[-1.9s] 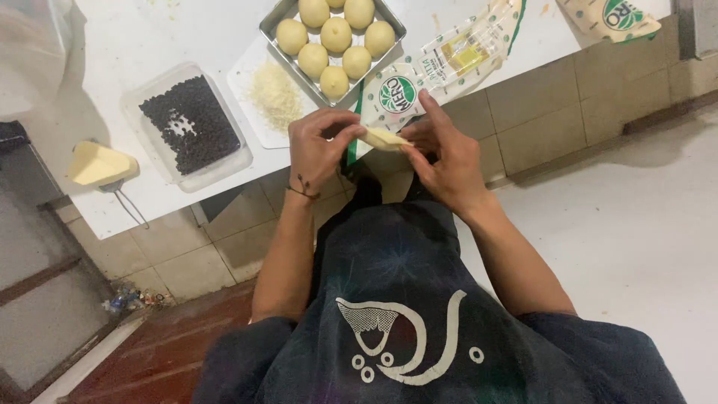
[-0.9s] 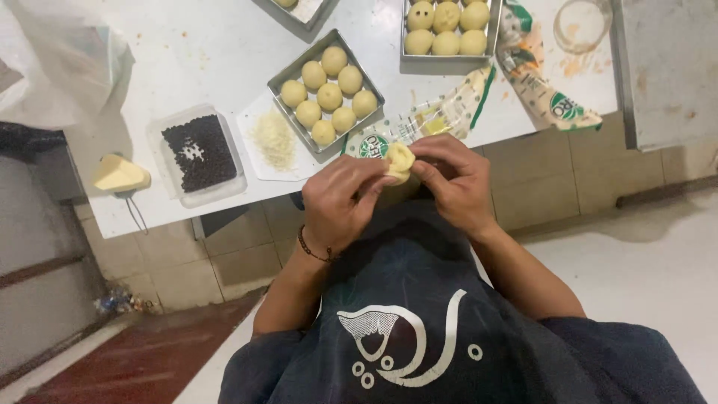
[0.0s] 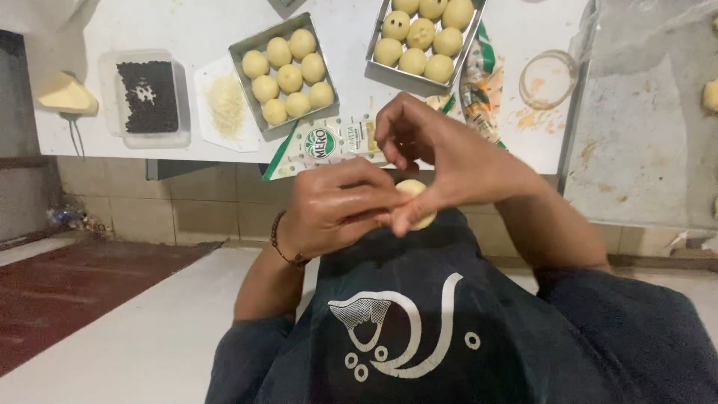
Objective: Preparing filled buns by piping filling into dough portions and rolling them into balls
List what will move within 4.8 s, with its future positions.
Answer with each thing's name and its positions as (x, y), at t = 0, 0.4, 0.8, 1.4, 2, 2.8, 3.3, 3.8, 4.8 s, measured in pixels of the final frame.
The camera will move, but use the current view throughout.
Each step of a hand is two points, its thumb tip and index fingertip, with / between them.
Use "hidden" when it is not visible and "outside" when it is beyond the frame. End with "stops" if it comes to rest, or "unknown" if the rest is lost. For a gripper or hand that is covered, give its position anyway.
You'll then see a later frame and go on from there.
pale yellow dough portion: (414, 203) (413, 144) (356, 125) (264, 67) (272, 90) outside outside outside hidden
pale yellow dough portion: hidden hidden hidden hidden hidden hidden (655, 11) outside (548, 173)
left hand: (401, 220)/(409, 198) (405, 156)/(399, 146) (344, 128)/(355, 124) (249, 66)/(256, 67) (257, 87)/(260, 89) (141, 64)/(139, 52) (158, 63)/(154, 55) (347, 131)/(348, 125) (510, 213)/(487, 143)
right hand: (397, 231)/(384, 152) (444, 177)/(425, 104) (401, 87)/(330, 77) (303, 29)/(259, 20) (297, 55)/(271, 63) outside outside (686, 102)/outside (503, 190)/(498, 184)

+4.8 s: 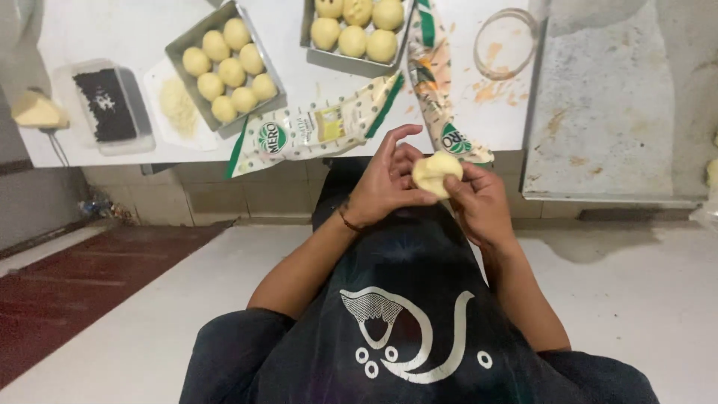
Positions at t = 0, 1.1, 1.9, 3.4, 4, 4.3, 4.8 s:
pale yellow dough portion: (436, 174) (381, 189) outside (17, 64) (85, 81) (88, 79) (96, 85)
blue plastic box lid: hidden hidden hidden outside (157, 28) (113, 26) (54, 54)
left hand: (437, 202)/(417, 127) (397, 188)/(383, 148) (86, 240)/(87, 233) (23, 33)/(46, 35) (157, 31)/(160, 34) (94, 44)/(101, 38) (54, 95)/(51, 104)
right hand: (441, 174)/(439, 166) (411, 179)/(416, 159) (110, 218)/(119, 220) (42, 84)/(59, 82) (94, 88)/(100, 89) (98, 88)/(103, 88) (103, 90)/(107, 89)

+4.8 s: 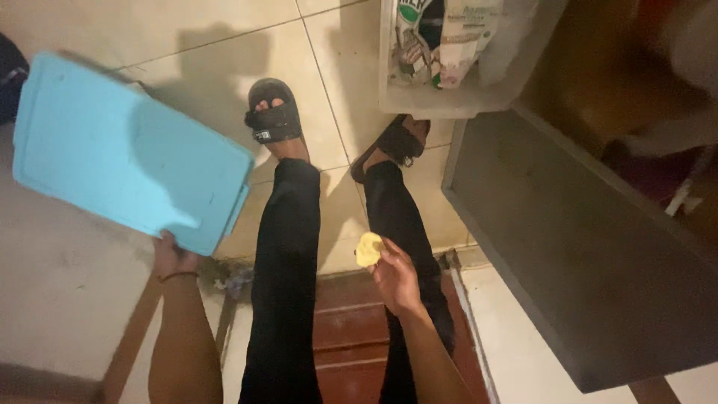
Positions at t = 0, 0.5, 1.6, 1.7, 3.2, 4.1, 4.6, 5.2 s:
pale yellow dough portion: (369, 249) (452, 140) outside outside outside outside outside outside
blue plastic box lid: (132, 154) (140, 124) outside (696, 15) hidden hidden hidden hidden
Mero piping bag of cream-colored filling: (466, 39) (466, 39) outside outside outside outside outside outside
left hand: (159, 220)/(149, 229) (182, 216)/(177, 197) (411, 146)/(419, 106) (440, 294)/(485, 247) outside outside outside outside
right hand: (382, 251)/(374, 238) (457, 121)/(490, 88) outside outside outside outside outside outside

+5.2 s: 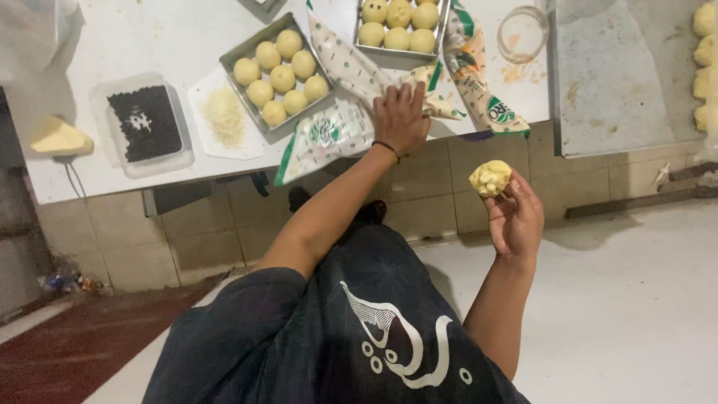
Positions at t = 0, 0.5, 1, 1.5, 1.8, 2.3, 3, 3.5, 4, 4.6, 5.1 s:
pale yellow dough portion: (490, 177) (422, 167) (306, 143) (301, 103) (272, 101) (253, 105) (223, 109) (229, 118) (244, 111) (230, 112) (243, 113)
left hand: (420, 114)/(420, 90) (348, 142)/(349, 136) (295, 138)/(299, 135) (228, 123)/(210, 107) (238, 128)/(224, 116) (220, 117)/(216, 115) (214, 113)/(212, 107) (220, 122)/(225, 117) (235, 132)/(227, 118) (219, 110)/(219, 111) (211, 123)/(215, 117)
right hand: (516, 185)/(507, 170) (438, 167)/(436, 154) (315, 135)/(314, 125) (308, 94)/(306, 93) (282, 88)/(280, 90) (261, 99)/(258, 97) (227, 118)/(232, 107) (230, 119)/(235, 107) (249, 108)/(248, 97) (239, 115)/(238, 105) (242, 108)/(248, 101)

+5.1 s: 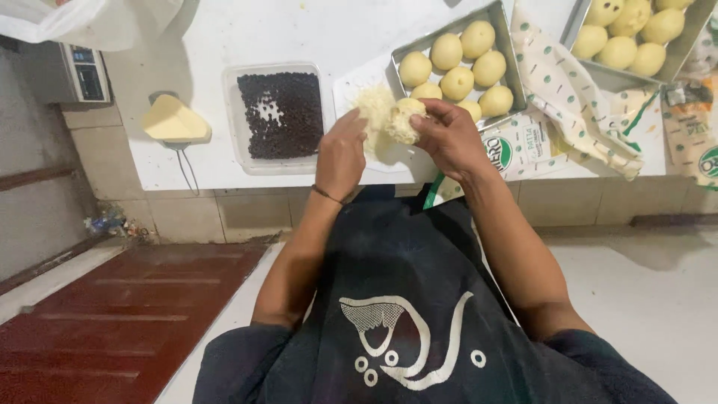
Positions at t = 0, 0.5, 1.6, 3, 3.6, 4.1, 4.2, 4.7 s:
pale yellow dough portion: (405, 120) (394, 124) (380, 140) (385, 176) (416, 147) (421, 151) (433, 146) (435, 142)
left hand: (363, 128)/(368, 120) (378, 123)/(376, 117) (374, 153)/(370, 140) (386, 173)/(385, 171) (414, 160)/(408, 146) (425, 151)/(428, 152) (422, 146)/(428, 146) (418, 150)/(424, 147)
right hand: (410, 117)/(410, 104) (397, 123)/(398, 106) (382, 155)/(372, 127) (392, 182)/(393, 160) (396, 162)/(409, 107) (452, 106)/(384, 109) (472, 101)/(400, 85) (467, 91)/(398, 91)

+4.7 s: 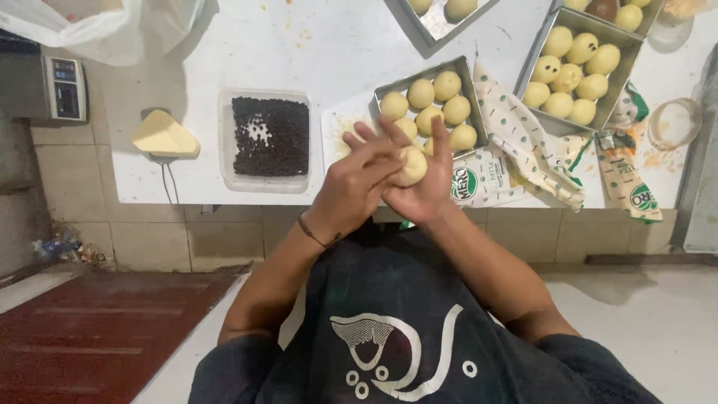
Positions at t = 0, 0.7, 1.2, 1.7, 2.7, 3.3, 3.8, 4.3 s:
pale yellow dough portion: (411, 166) (392, 167) outside outside outside hidden hidden hidden
Mero piping bag of orange filling: (626, 166) (626, 166) (626, 166) (626, 166) (611, 151) (703, 167) (635, 185) (506, 170)
left hand: (396, 171)/(401, 169) (383, 172)/(389, 174) (305, 154)/(303, 142) (283, 156)/(279, 145) (510, 217)/(511, 204) outside outside (629, 204)/(646, 192)
right hand: (437, 126)/(380, 121) (410, 135)/(373, 145) outside outside (600, 203)/(642, 174) (663, 254)/(696, 222) (536, 165)/(547, 182) (457, 142)/(449, 162)

